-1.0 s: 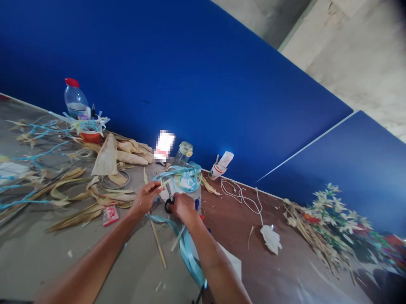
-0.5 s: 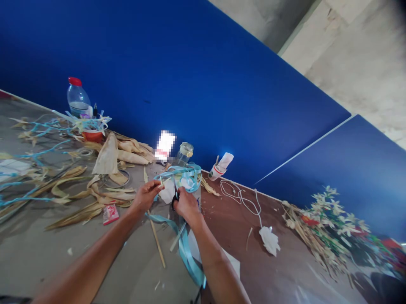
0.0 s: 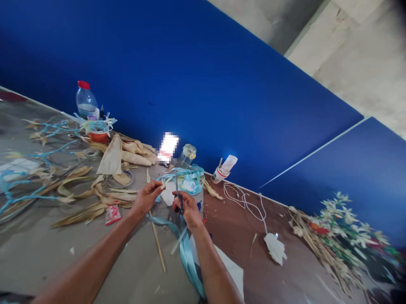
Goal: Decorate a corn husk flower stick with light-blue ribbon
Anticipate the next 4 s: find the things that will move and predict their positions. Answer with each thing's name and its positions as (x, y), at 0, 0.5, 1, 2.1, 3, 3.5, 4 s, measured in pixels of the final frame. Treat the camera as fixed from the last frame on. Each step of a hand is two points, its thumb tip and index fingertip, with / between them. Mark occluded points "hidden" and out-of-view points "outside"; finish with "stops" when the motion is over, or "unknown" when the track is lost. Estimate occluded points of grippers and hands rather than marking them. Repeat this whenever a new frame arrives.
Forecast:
black-handled scissors: (178, 193) (173, 199) (170, 202) (171, 201) (178, 198) (179, 202) (177, 202)
left hand: (168, 187)/(164, 188) (167, 187)/(165, 188) (169, 188)/(166, 189) (170, 191)/(168, 192) (163, 186)/(164, 188) (157, 183)/(160, 184) (156, 184)/(160, 184)
right hand: (174, 197)/(173, 194) (167, 204)/(169, 196) (162, 206)/(165, 198) (165, 204)/(165, 198) (178, 202)/(173, 200) (182, 205)/(174, 207) (180, 206)/(173, 209)

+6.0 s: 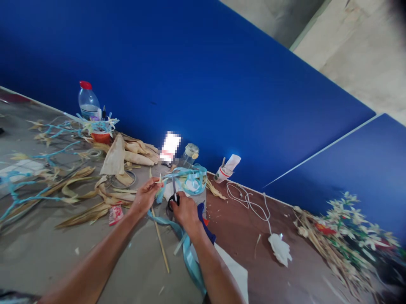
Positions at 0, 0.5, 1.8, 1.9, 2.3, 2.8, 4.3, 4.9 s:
black-handled scissors: (174, 194) (174, 197) (178, 202) stops
small corn husk flower: (160, 180) (162, 182) (172, 188) (172, 188) (172, 190) (176, 193) (173, 190) (173, 189)
left hand: (162, 183)/(162, 184) (161, 183)/(162, 187) (173, 192)/(172, 192) (173, 192)/(173, 192) (172, 194)/(173, 193) (174, 197)/(174, 203) (173, 193)/(172, 194) (173, 191)/(171, 194)
right hand: (173, 202)/(178, 194) (173, 203)/(176, 197) (176, 187)/(174, 190) (177, 187)/(175, 191) (178, 188)/(178, 191) (181, 187)/(177, 189) stops

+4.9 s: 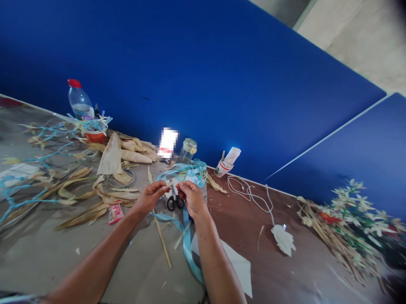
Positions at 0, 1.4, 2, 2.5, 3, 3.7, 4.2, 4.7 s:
small corn husk flower: (171, 186) (169, 184) (172, 189) (170, 188) (151, 172) (145, 170) (148, 170) (154, 174)
left hand: (170, 188)/(169, 191) (169, 188)/(168, 188) (172, 193)/(172, 191) (171, 190)/(170, 189) (153, 176)/(152, 176) (149, 173)/(147, 177) (150, 175)/(150, 179) (157, 178)/(156, 180)
right hand: (179, 183)/(177, 188) (174, 186)/(172, 187) (176, 186)/(174, 189) (176, 185)/(174, 189) (177, 188)/(174, 190) (163, 185)/(159, 187) (168, 184)/(166, 183) (175, 175)/(176, 177)

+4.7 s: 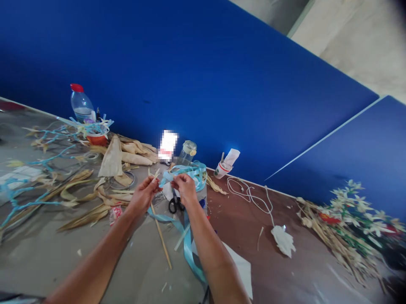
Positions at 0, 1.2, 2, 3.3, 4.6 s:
small corn husk flower: (155, 176) (165, 188) (170, 188) stops
left hand: (158, 180)/(156, 182) (166, 186)/(164, 188) (171, 189)/(168, 197) (173, 191)/(168, 194) (174, 191)/(171, 193)
right hand: (175, 176)/(176, 178) (168, 184)/(168, 185) (180, 179)/(180, 183) (178, 182)/(178, 188) (174, 188)/(174, 193)

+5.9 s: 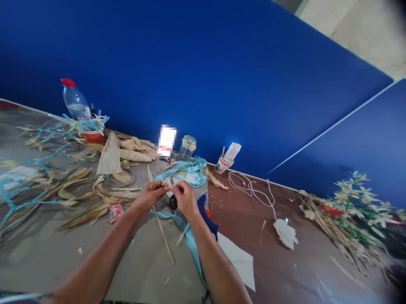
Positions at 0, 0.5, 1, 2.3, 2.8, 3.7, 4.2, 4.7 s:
left hand: (171, 187)/(168, 190) (170, 187)/(169, 188) (176, 195)/(170, 192) (169, 184)/(161, 192) (170, 184)/(163, 192) (168, 183)/(160, 191) (170, 184)/(163, 192) (173, 187)/(170, 191)
right hand: (173, 186)/(174, 191) (172, 189)/(171, 190) (175, 190)/(174, 193) (174, 186)/(175, 188) (182, 181)/(182, 186) (167, 188)/(169, 191) (171, 189)/(173, 193) (175, 189)/(175, 189)

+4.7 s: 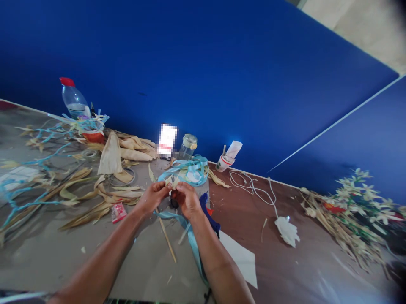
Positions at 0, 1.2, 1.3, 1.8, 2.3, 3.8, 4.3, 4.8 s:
small corn husk flower: (171, 183) (171, 183) (170, 183) (164, 179) (165, 180) (170, 181) stops
left hand: (175, 186)/(172, 190) (174, 188)/(172, 194) (172, 188)/(169, 193) (168, 181)/(160, 188) (169, 183)/(163, 189) unknown
right hand: (177, 188)/(176, 188) (171, 190)/(172, 193) (172, 190)/(172, 192) (198, 176)/(200, 179) (187, 182)/(187, 180) (177, 183)/(177, 186) (175, 184)/(176, 188) (172, 185)/(172, 187)

